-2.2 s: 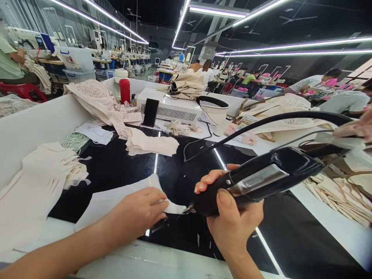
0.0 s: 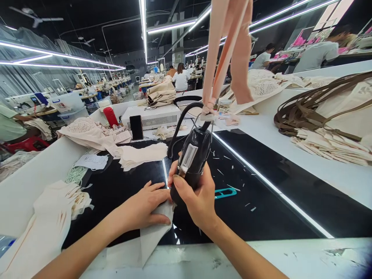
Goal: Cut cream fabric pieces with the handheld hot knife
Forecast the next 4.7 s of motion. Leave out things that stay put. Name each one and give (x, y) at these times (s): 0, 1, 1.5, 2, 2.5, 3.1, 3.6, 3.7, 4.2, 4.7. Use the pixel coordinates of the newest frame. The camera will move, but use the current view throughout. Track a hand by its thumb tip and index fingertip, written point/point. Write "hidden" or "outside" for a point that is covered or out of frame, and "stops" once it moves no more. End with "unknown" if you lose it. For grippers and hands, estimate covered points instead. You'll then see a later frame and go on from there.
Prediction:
black handheld hot knife: (191, 161) (192, 168) (192, 165) (204, 167) (196, 157) (167, 146) (168, 149) (168, 149) (171, 154) (182, 153)
cream fabric piece: (152, 235) (152, 234) (160, 218) (160, 222) (161, 224) (160, 225) (160, 226) (161, 226) (160, 227) (164, 226)
left hand: (167, 224)/(174, 205) (162, 215)/(167, 200) (145, 217)/(157, 218) (155, 205)/(163, 203) (154, 209)/(160, 208) (154, 210)/(160, 210) (153, 210)/(159, 209) (153, 210)/(159, 210) (152, 212)/(159, 211) (156, 214)/(164, 215)
right hand: (171, 173)/(179, 167) (170, 180)/(179, 173) (169, 178)/(176, 170) (182, 181)/(188, 161) (173, 169)/(181, 155) (151, 159)/(159, 147) (150, 160)/(158, 151) (151, 160)/(159, 151) (153, 165)/(161, 153) (162, 166)/(171, 152)

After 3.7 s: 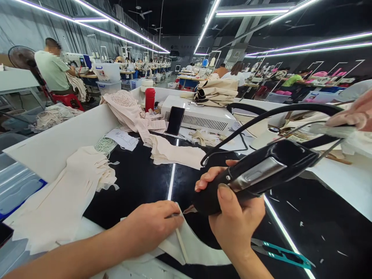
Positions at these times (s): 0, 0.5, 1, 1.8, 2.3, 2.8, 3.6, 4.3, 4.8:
black handheld hot knife: (256, 176) (262, 185) (295, 198) (278, 202) (365, 251) (345, 240) (318, 228) (291, 211) (334, 204)
cream fabric piece: (180, 244) (179, 245) (187, 249) (184, 245) (164, 224) (160, 224) (159, 225) (158, 227) (136, 213)
left hand: (174, 221)/(180, 224) (172, 222)/(181, 224) (179, 228)/(186, 233) (174, 234)/(184, 236) (187, 245)/(194, 246) (181, 247)/(192, 247) (183, 249)/(197, 248) (191, 248)/(193, 250) (194, 218)/(184, 218)
right hand: (216, 176)/(227, 167) (221, 186)/(230, 172) (247, 199)/(255, 180) (236, 203)/(244, 193) (289, 244)/(298, 217) (274, 235)/(283, 209) (248, 220)/(265, 214) (239, 206)/(255, 190) unknown

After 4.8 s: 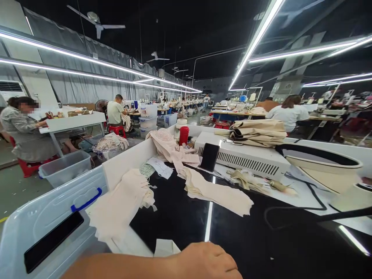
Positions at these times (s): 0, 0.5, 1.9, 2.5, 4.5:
cream fabric piece: (166, 248) (210, 233) (217, 192) stops
cream fabric piece: hidden hidden (121, 205) (161, 223) (204, 259)
left hand: outside (219, 187)/(220, 189) (142, 180)/(139, 176) (168, 197)/(162, 203) (212, 238)/(211, 232)

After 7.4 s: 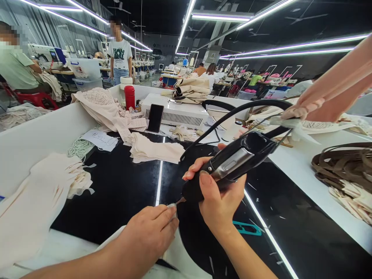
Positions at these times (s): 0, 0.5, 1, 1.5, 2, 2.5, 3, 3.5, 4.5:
black handheld hot knife: (230, 164) (230, 163) (229, 165) (225, 164) (221, 164) (265, 190) (260, 200) stops
cream fabric piece: (176, 253) (173, 252) (175, 254) (174, 254) (174, 254) (153, 219) (135, 208) stops
left hand: (171, 226)/(178, 219) (171, 224)/(176, 218) (173, 227)/(178, 218) (173, 226)/(177, 219) (171, 225)/(176, 220) (151, 215)/(160, 209) (176, 252)/(176, 239) (174, 249)/(176, 237) (171, 247)/(176, 235)
right hand: (196, 167)/(217, 152) (197, 165)/(218, 151) (195, 167)/(216, 153) (193, 166)/(211, 154) (190, 167)/(208, 155) (223, 190)/(244, 167) (227, 207)/(243, 177) (226, 205)/(239, 191) (223, 206)/(239, 193)

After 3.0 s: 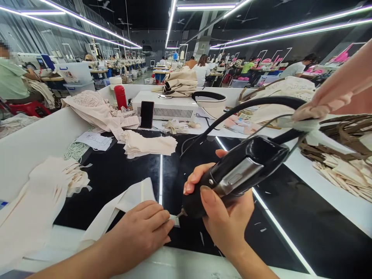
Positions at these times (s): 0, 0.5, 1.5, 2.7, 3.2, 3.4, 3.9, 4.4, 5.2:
black handheld hot knife: (235, 175) (236, 175) (235, 177) (248, 181) (216, 172) (225, 173) (234, 178) (222, 183) (235, 170)
cream fabric piece: (133, 200) (132, 199) (131, 198) (133, 201) (133, 199) (134, 199) (133, 199) (133, 200) (149, 199)
left hand: (172, 233)/(173, 223) (170, 231)/(172, 221) (168, 230)/(173, 220) (160, 230)/(165, 224) (161, 230)/(166, 223) (161, 229)/(166, 224) (161, 229)/(166, 221) (160, 229)/(165, 223) (138, 210)/(148, 210)
right hand: (201, 181)/(217, 156) (201, 180)/(215, 168) (199, 181)/(214, 170) (202, 185)/(223, 155) (183, 175)/(199, 158) (188, 175)/(206, 152) (196, 181)/(214, 156) (188, 185)/(207, 159) (198, 171)/(219, 159)

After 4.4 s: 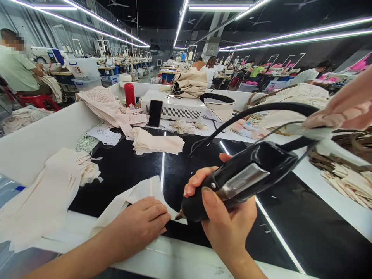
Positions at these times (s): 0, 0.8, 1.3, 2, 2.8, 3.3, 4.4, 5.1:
black handheld hot knife: (238, 181) (249, 170) (236, 163) (220, 161) (220, 171) (219, 175) (216, 170) (215, 176)
cream fabric piece: (141, 194) (157, 194) (155, 223) (149, 221) stops
left hand: (167, 223)/(171, 218) (145, 204)/(155, 205) (162, 204)/(169, 201) (162, 221)/(169, 202) (161, 221)/(172, 201) (161, 221)/(173, 200) (162, 220)/(173, 206) (159, 218)/(175, 200)
right hand: (204, 181)/(223, 159) (212, 169)/(232, 159) (207, 162)/(221, 161) (193, 163)/(207, 152) (189, 172)/(204, 160) (189, 175)/(203, 163) (188, 171)/(203, 159) (185, 179)/(198, 169)

